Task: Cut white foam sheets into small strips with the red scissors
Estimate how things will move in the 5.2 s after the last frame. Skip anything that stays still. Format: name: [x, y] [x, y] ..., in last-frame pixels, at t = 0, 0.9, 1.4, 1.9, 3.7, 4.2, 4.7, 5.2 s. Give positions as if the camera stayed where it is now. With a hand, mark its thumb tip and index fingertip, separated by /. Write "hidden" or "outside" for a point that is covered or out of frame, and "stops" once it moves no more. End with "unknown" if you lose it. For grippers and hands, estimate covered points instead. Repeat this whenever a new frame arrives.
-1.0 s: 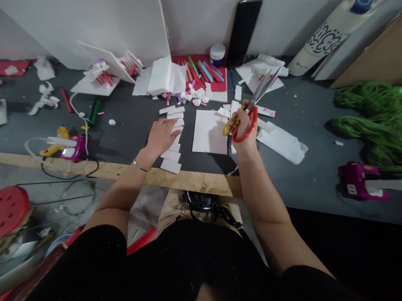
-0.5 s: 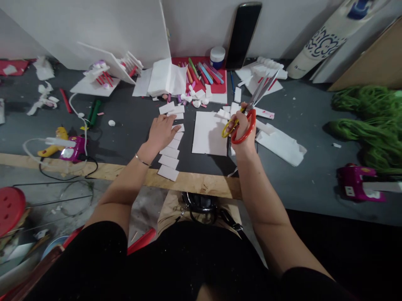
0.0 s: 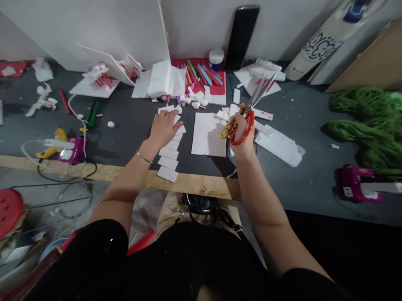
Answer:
red-handled scissors: [250, 113] [251, 115] [252, 113] hidden [242, 135] [242, 135] [242, 135] [240, 129]
yellow-handled scissors: [239, 115] [239, 117] [239, 119] hidden [250, 131] [250, 131] [250, 131] [248, 126]
bunch of small white foam rectangles: [171, 145] [172, 143] [172, 144] [167, 130] [161, 123] [169, 130] [183, 130] [189, 130]
left hand: [183, 121]/[178, 113] [174, 112]/[176, 104] [174, 181]/[182, 156] [177, 153]/[179, 139] [164, 148]/[162, 130] [175, 148]/[168, 128] [178, 133]/[179, 118] [192, 145]/[187, 124]

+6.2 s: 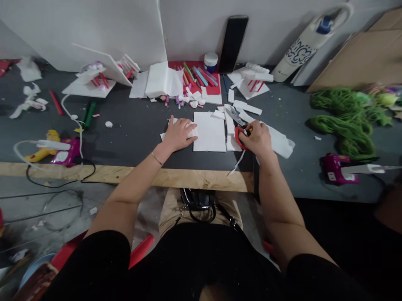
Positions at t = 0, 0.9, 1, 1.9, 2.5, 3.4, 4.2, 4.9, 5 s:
red-handled scissors: [239, 128] [248, 128] stops
yellow-handled scissors: [245, 124] [252, 122] [252, 122] [256, 126] [259, 128] stops
square white foam sheet: [210, 131] [210, 128] [209, 126] [244, 117] [208, 149] [213, 92] [209, 121] [204, 124] [202, 127]
bunch of small white foam rectangles: [180, 129] [173, 131] [173, 131] [173, 131] [155, 129] [168, 138] [177, 143] [177, 141] [177, 140]
left hand: [196, 137]/[196, 127] [206, 147]/[208, 138] [206, 144]/[209, 137] [204, 147]/[208, 136] [173, 137]/[175, 127] [178, 151]/[177, 136] [183, 157]/[187, 143] [176, 153]/[176, 137] [173, 148]/[173, 137]
right hand: [240, 135]/[245, 131] [248, 135]/[252, 130] [248, 135]/[252, 130] [253, 125]/[254, 126] [224, 140]/[231, 141] [216, 103]/[218, 104] [220, 115]/[225, 113] [216, 123]/[216, 122] [214, 126]/[215, 126]

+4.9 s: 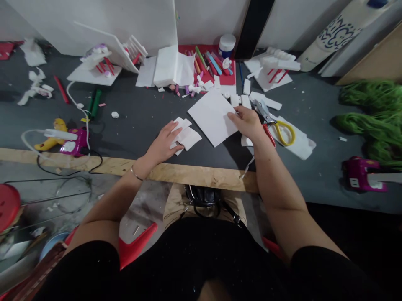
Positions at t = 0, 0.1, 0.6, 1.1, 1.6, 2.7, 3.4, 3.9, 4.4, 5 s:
square white foam sheet: [215, 117] [213, 120] [211, 129] [213, 128] [214, 143] stops
bunch of small white foam rectangles: [184, 135] [184, 133] [176, 129] [168, 127] [155, 122] [158, 117] [154, 116] stops
white foam strip: hidden hidden hidden [195, 144] [197, 130] [207, 131] [206, 125] [205, 126] [206, 125] [202, 128]
left hand: [183, 148]/[183, 130] [180, 142]/[179, 130] [167, 127]/[169, 127] [182, 147]/[187, 145] [184, 134]/[187, 133] [181, 137]/[179, 120] [202, 133]/[197, 121] [199, 120]/[197, 122] [175, 107]/[178, 113] [197, 120]/[192, 129]
right hand: [227, 116]/[227, 116] [225, 120]/[225, 120] [220, 133]/[222, 127] [222, 134]/[226, 126] [210, 133]/[210, 117] [207, 138]/[205, 126] [203, 131]/[201, 121] [203, 131]/[199, 122] [203, 129]/[201, 121] [202, 132]/[198, 125]

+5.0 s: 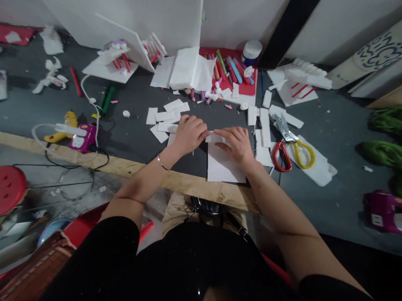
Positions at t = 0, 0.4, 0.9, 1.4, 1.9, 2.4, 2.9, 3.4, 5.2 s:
bunch of small white foam rectangles: [166, 120] [166, 120] [166, 120] [166, 120] [166, 120] [166, 120] [177, 131] [178, 130] [192, 148]
white foam strip: [215, 137] [219, 133] [217, 134] [217, 131] [216, 131] [242, 118] [219, 132] hidden [211, 94]
foam staircase model with purple flowers: [112, 61] [112, 61] [112, 63] [112, 59] [134, 47] [175, 78] [216, 109] [206, 108] [184, 88]
left hand: [212, 130]/[204, 137] [199, 121]/[197, 131] [127, 69]/[121, 77] [123, 73]/[122, 69] [147, 58]/[148, 58] [226, 78]/[233, 66] [192, 165]/[202, 156] [194, 166]/[202, 155] [148, 111]/[149, 115]
right hand: [214, 141]/[211, 133] [217, 138]/[216, 129] [214, 139]/[214, 129] [214, 137]/[215, 126] [212, 137]/[214, 128] [239, 125]/[236, 122] [218, 140]/[223, 131] [221, 116]/[218, 91] [198, 101]/[196, 95]

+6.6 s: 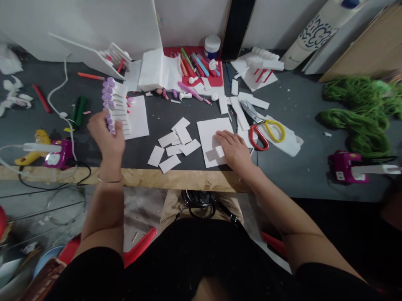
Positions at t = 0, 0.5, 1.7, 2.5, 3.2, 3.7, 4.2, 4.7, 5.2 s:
square white foam sheet: [216, 142] [218, 141] [216, 143] [216, 143] [216, 143] [216, 134] stops
bunch of small white foam rectangles: [174, 145] [178, 130] [175, 135] [165, 137] stops
white foam strip: [220, 151] [218, 147] [181, 110] [207, 121] [210, 129] [219, 143] [224, 146] [216, 142] [215, 140]
left hand: [125, 127]/[114, 116] [184, 147]/[184, 133] [178, 143]/[170, 126] [198, 130]/[197, 121] [207, 140]/[203, 126] [214, 152]/[215, 136] [219, 153]/[221, 141] [214, 146]/[216, 135] [209, 143]/[209, 134]
right hand: [227, 147]/[213, 138] [222, 144]/[213, 134] [182, 117]/[174, 115] [210, 119]/[209, 120] [221, 116]/[219, 124] [209, 124]/[204, 118] [234, 110]/[231, 116] [215, 144]/[219, 142] [217, 143]/[220, 144]

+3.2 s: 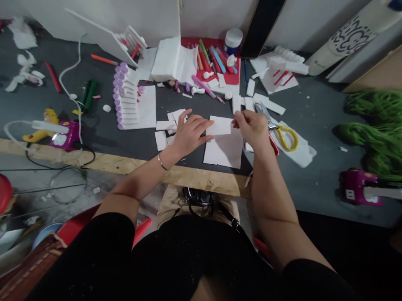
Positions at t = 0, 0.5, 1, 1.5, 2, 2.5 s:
square white foam sheet: [224, 143] [223, 133] stops
white foam strip: [219, 128] [226, 143] [230, 147] [223, 142] [222, 139] [220, 138]
left hand: [214, 139]/[212, 123] [220, 152]/[223, 135] [225, 153]/[228, 141] [220, 146]/[223, 135] [215, 142]/[216, 133] [214, 138]/[214, 132]
right hand: [232, 115]/[228, 124] [218, 123]/[213, 115] [248, 110]/[243, 116] [223, 143]/[226, 142] [225, 143]/[227, 144] [223, 142]/[225, 140]

